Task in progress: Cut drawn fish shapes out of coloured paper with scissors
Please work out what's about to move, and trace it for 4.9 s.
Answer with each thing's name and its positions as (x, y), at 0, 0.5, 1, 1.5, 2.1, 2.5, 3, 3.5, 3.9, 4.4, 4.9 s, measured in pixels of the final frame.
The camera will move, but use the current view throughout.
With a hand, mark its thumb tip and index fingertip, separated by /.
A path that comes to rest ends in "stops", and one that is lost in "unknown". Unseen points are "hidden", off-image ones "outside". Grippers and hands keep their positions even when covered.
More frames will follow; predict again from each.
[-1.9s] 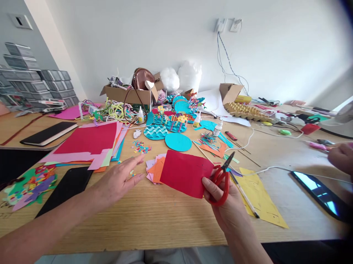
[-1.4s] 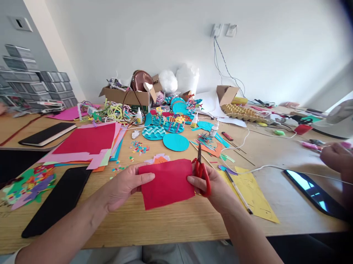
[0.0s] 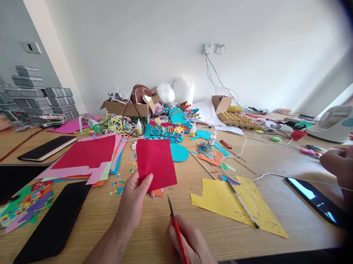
red-handled scissors: (176, 228) (170, 226) (207, 191) (208, 177) (187, 219) (172, 227) stops
red paper sheet with drawn fish: (156, 164) (157, 165) (169, 185) (171, 171) (142, 174) (145, 175) (146, 176) (145, 178) (146, 178) (147, 179) (149, 180)
left hand: (155, 174)/(155, 175) (157, 176)/(156, 176) (162, 193)/(165, 191) (145, 181)/(155, 179) (156, 180)/(152, 183) (155, 182)/(155, 188) (155, 183)/(156, 190) (156, 183)/(155, 188) (156, 184)/(155, 188) (156, 186)/(156, 189) (157, 188)/(157, 192)
right hand: (168, 223)/(172, 244) (159, 213)/(164, 232) (194, 185)/(195, 189) (194, 172)/(198, 177) (173, 203)/(178, 227) (159, 216)/(167, 236) (157, 210)/(165, 232) (157, 212)/(167, 233) (156, 214)/(166, 234) (158, 213)/(167, 235) (160, 211)/(168, 234)

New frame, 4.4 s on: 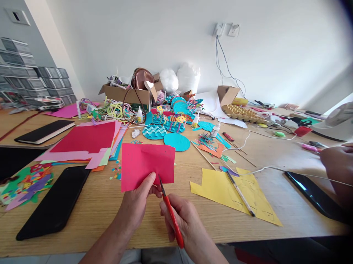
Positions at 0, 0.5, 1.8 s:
left hand: (157, 173)/(157, 176) (157, 175)/(157, 179) (154, 173)/(151, 169)

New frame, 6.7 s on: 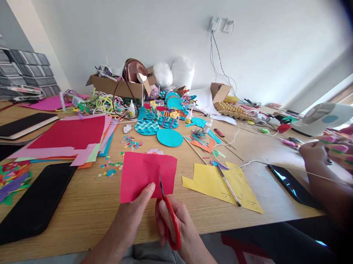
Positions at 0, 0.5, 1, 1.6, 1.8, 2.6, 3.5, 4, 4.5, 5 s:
red-handled scissors: (169, 212) (169, 211) (170, 211) (168, 211) (168, 209) (165, 210) (160, 210) (162, 210) stops
red paper sheet with drawn fish: hidden hidden hidden (146, 175) (147, 177) (144, 180) (136, 178) (140, 181) (142, 185) (142, 187)
right hand: (160, 197)/(158, 222) (160, 195)/(157, 222) (161, 197)/(157, 220) (158, 196)/(153, 215) (160, 195)/(151, 213) (155, 196)/(154, 221) (152, 196)/(151, 220) (152, 195)/(148, 217) (154, 195)/(150, 216) (153, 197)/(150, 219)

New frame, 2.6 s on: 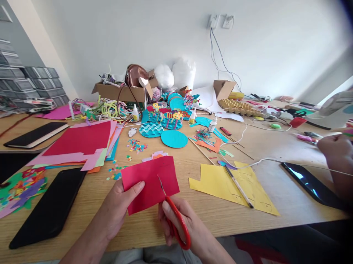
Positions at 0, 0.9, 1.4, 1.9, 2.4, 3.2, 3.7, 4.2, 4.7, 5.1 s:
red-handled scissors: (173, 213) (168, 213) (169, 213) (170, 213) (171, 215) (173, 216) (175, 214) (176, 204) (177, 198) (183, 197)
red paper sheet with drawn fish: (150, 183) (142, 181) (146, 184) (149, 188) (148, 190) (151, 194) (152, 197) (154, 195) (152, 195) (150, 189)
narrow red paper piece: hidden hidden hidden hidden hidden hidden hidden hidden (171, 164) (177, 174)
left hand: (148, 180)/(148, 175) (144, 182)/(137, 183) (147, 185)/(139, 190) (149, 189)/(140, 194) (149, 191)/(139, 198) (152, 194)/(143, 200) (156, 197)/(146, 203) (158, 193)/(150, 201) (158, 191)/(153, 196) (153, 185)/(156, 180)
right hand: (161, 199)/(162, 224) (158, 199)/(159, 223) (158, 198)/(156, 220) (160, 198)/(158, 219) (160, 199)/(158, 222) (161, 200)/(159, 220) (166, 200)/(161, 221) (168, 190)/(163, 211) (172, 187)/(168, 209) (175, 190)/(170, 195)

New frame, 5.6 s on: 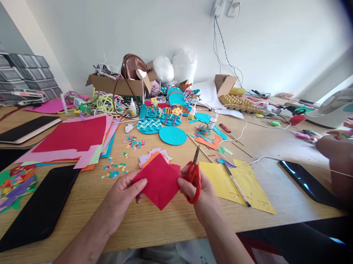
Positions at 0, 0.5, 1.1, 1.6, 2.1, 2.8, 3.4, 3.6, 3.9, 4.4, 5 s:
red-handled scissors: (194, 176) (197, 178) (168, 214) (169, 212) (169, 211) (171, 211) (171, 213) (171, 213) (171, 212) (172, 214) (174, 231)
red paper sheet with drawn fish: (158, 180) (151, 168) (152, 161) (155, 164) (157, 167) (161, 171) (159, 173) (161, 175) (161, 176) (164, 180) (154, 174)
left hand: (149, 179)/(150, 184) (150, 173)/(147, 178) (150, 166)/(151, 169) (155, 168)/(155, 171) (158, 171)/(156, 175) (162, 176)/(159, 181) (160, 172)/(158, 179) (161, 174)/(159, 183) (161, 174)/(160, 181) (165, 178)/(162, 186) (156, 173)/(155, 178)
right hand: (177, 178)/(181, 174) (184, 174)/(187, 186) (157, 202)/(164, 222) (157, 198)/(165, 219) (159, 197)/(162, 217) (162, 198)/(155, 214) (161, 201)/(156, 217) (162, 200)/(156, 217) (161, 201)/(152, 213) (163, 202)/(153, 216) (167, 220)/(171, 247)

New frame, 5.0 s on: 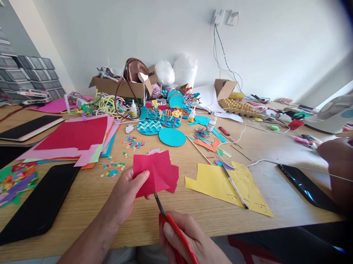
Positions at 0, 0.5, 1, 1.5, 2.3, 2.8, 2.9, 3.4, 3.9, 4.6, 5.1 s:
red-handled scissors: (170, 229) (170, 215) (169, 212) (169, 211) (168, 211) (169, 211) (170, 211) (169, 204) (189, 188) (191, 160) (192, 161)
red paper sheet with drawn fish: (152, 172) (157, 179) (158, 182) (158, 183) (156, 186) (156, 190) (156, 190) (155, 192) (148, 182) (155, 168) (160, 163)
left hand: (154, 172)/(153, 176) (157, 177)/(161, 176) (157, 178)/(162, 179) (158, 179)/(163, 180) (159, 177)/(162, 178) (160, 181)/(161, 185) (161, 181)/(161, 186) (164, 183)/(164, 187) (156, 171)/(157, 175) (159, 161)/(159, 156) (162, 158)/(162, 157)
right hand: (164, 217)/(167, 244) (162, 200)/(162, 225) (160, 197)/(160, 226) (159, 196)/(160, 221) (159, 200)/(159, 223) (162, 198)/(160, 221) (161, 198)/(160, 222) (160, 191)/(160, 214) (175, 181)/(180, 191) (195, 164)/(190, 161) (196, 164)/(192, 160)

